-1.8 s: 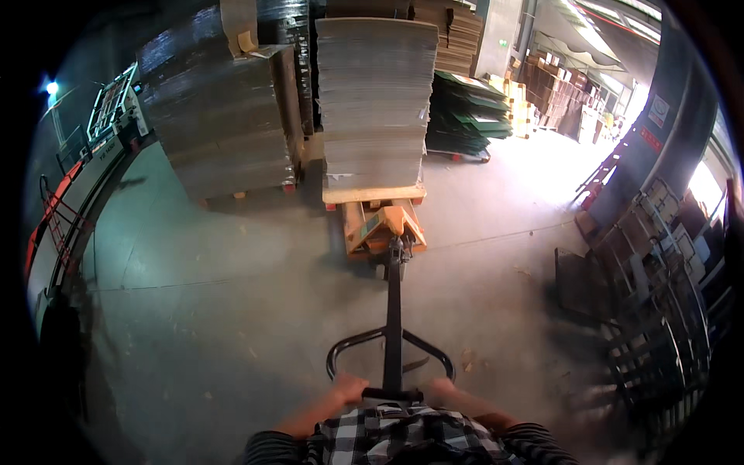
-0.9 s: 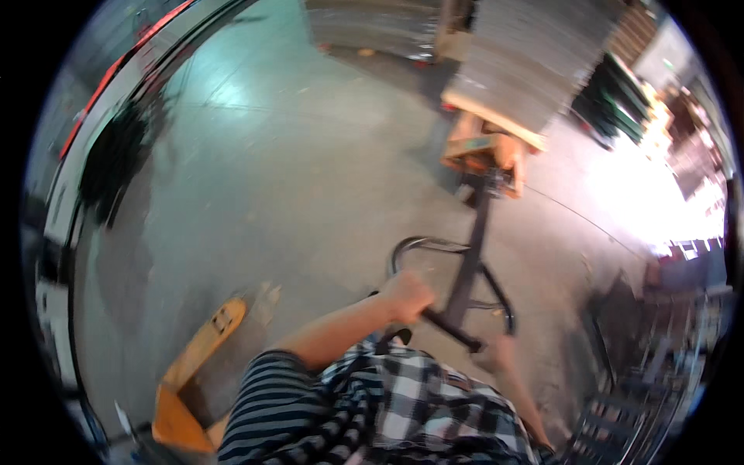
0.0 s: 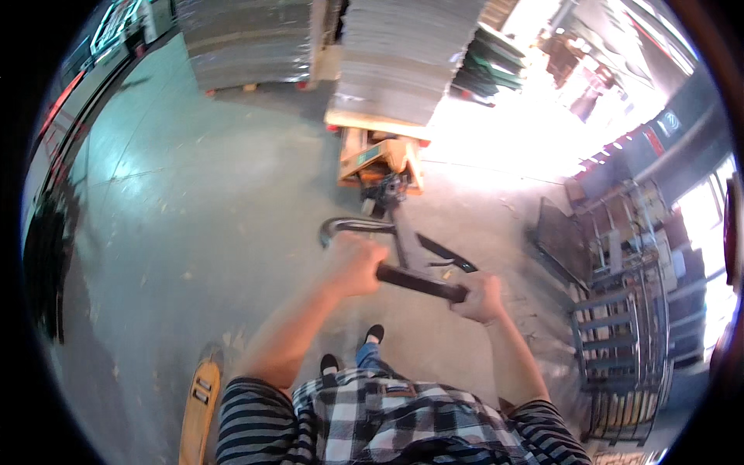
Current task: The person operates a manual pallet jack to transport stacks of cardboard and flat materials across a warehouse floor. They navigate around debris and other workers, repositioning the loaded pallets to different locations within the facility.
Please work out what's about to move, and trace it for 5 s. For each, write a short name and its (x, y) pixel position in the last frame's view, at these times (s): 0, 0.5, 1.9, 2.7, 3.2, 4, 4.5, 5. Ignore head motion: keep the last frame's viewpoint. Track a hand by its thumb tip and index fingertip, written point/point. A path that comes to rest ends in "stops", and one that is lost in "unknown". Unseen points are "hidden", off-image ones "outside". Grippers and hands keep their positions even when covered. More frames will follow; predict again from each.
orange pallet jack with black handle: (388, 180) (408, 184) (497, 178) (437, 41) (454, 29) (530, 95) (563, 117) (582, 119)
tall stack of pale cardboard sheets on a wooden pallet: (398, 56) (437, 41) (532, 28) outside outside (527, 18) (549, 42) (568, 58)
left hand: (378, 280)/(372, 272) (337, 365)/(335, 357) (394, 303)/(397, 280) (431, 6)/outside (450, 8)/(449, 2) (521, 51)/(520, 48) (558, 77)/(557, 74) (575, 88)/(576, 85)
right hand: (449, 308)/(457, 300) (407, 377)/(407, 368) (507, 316)/(510, 297) (513, 61)/(522, 55) (459, 65)/(470, 64) (550, 110)/(559, 108) (588, 143)/(593, 140) (606, 141)/(608, 140)

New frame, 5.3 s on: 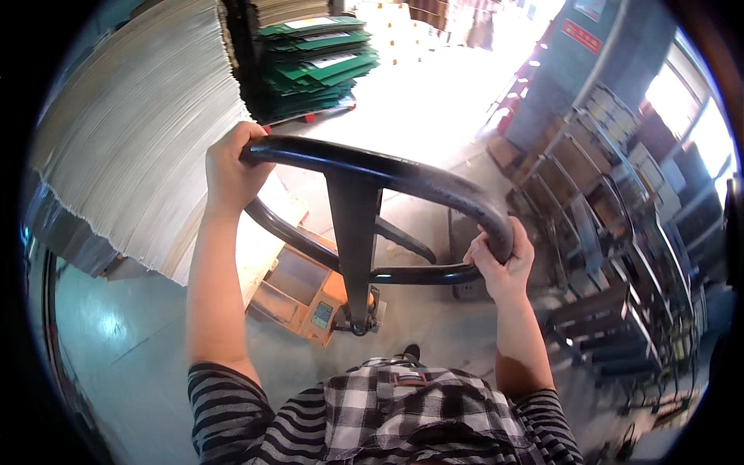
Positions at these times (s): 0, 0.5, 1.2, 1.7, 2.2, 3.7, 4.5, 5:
orange pallet jack with black handle: (346, 300) (403, 168) (392, 100) (411, 88) (439, 87) (425, 76) (433, 61) (439, 65)
tall stack of pale cardboard sheets on a wooden pallet: (145, 139) (260, 55) (311, 44) (346, 32) (388, 32) (376, 32) (397, 27) (401, 25)
left hand: (275, 149)/(264, 141) (315, 93)/(307, 87) (332, 84)/(329, 78) (421, 88)/(418, 80) (456, 82)/(458, 78) (453, 80)/(451, 82) (454, 69)/(455, 68) (461, 74)/(460, 73)
right hand: (478, 243)/(484, 230) (450, 120)/(450, 114) (382, 68)/(378, 65) (372, 70)/(367, 67) (405, 65)/(400, 65) (423, 73)/(421, 74) (427, 62)/(425, 62) (434, 67)/(432, 66)

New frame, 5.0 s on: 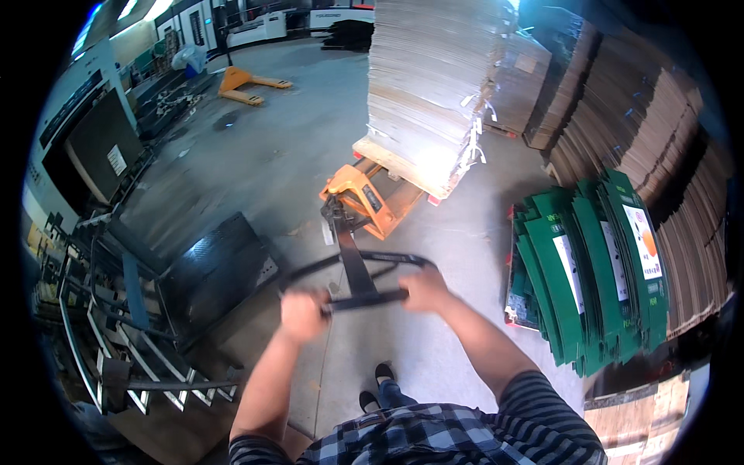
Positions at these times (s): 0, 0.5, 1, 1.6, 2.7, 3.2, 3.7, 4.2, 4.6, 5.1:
orange pallet jack with black handle: (344, 207) (353, 214) (371, 212) (387, 221) (369, 332) (373, 396) (417, 445) outside outside outside
tall stack of pale cardboard sheets on a wooden pallet: (428, 93) (439, 88) (462, 88) (479, 89) (490, 156) (514, 247) (557, 341) outside outside outside
left hand: (325, 315)/(325, 306) (326, 368)/(327, 362) (324, 368)/(323, 363) (331, 356)/(330, 352) (367, 429)/(368, 424) outside outside outside outside outside
right hand: (405, 301)/(408, 296) (400, 360)/(397, 354) (395, 363)/(395, 357) (411, 348)/(409, 343) (449, 401)/(452, 396) (443, 461)/(446, 457) outside outside outside outside

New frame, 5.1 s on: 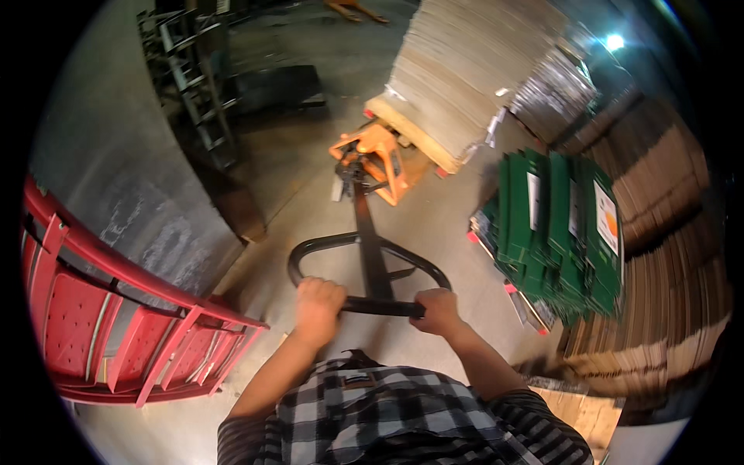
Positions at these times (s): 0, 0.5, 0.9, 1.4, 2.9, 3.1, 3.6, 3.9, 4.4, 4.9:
orange pallet jack with black handle: (360, 165) (406, 216) (382, 271) (372, 340) outside outside outside outside outside hidden
tall stack of pale cardboard sheets on a wooden pallet: (465, 76) (512, 119) (509, 150) (534, 205) outside outside outside hidden hidden hidden
left hand: (339, 306)/(342, 297) (339, 367)/(343, 360) (351, 417)/(358, 412) (359, 464)/(365, 460) outside outside outside unknown
right hand: (413, 316)/(422, 309) (413, 367)/(423, 359) (423, 404)/(432, 399) (427, 444)/(435, 440) outside outside outside outside outside outside

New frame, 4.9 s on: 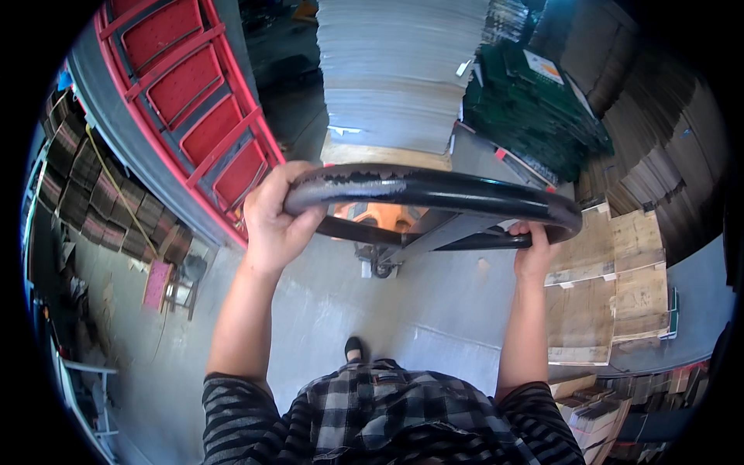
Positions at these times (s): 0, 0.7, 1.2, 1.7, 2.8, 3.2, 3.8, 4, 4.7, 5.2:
orange pallet jack with black handle: (379, 235) (352, 323) (334, 349) (324, 426) outside outside outside outside outside hidden
tall stack of pale cardboard sheets on a wooden pallet: (395, 72) (367, 177) (346, 194) (325, 329) outside outside hidden hidden hidden hidden
left hand: (318, 200)/(313, 172) (302, 182)/(289, 163) (310, 198)/(294, 175) (274, 364)/(256, 344) outside outside outside outside unknown
right hand: (535, 217)/(536, 214) (542, 250)/(544, 254) (553, 270)/(548, 276) (540, 375)/(537, 380) outside outside outside outside outside unknown

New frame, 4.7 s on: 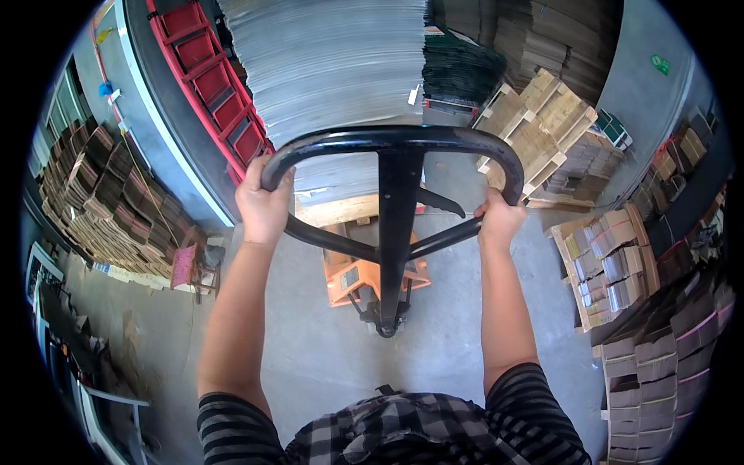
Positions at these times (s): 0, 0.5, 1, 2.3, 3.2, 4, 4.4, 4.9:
orange pallet jack with black handle: (379, 287) (363, 352) (359, 411) outside outside outside outside outside
tall stack of pale cardboard sheets on a wooden pallet: (335, 93) (304, 96) (281, 139) (347, 331) outside outside hidden hidden
left hand: (289, 170)/(280, 161) (282, 229)/(269, 222) (282, 317)/(266, 310) (297, 464)/outside outside outside outside unknown
right hand: (491, 188)/(491, 191) (511, 240)/(510, 243) (529, 303)/(528, 309) (533, 421)/(534, 422) outside outside outside outside

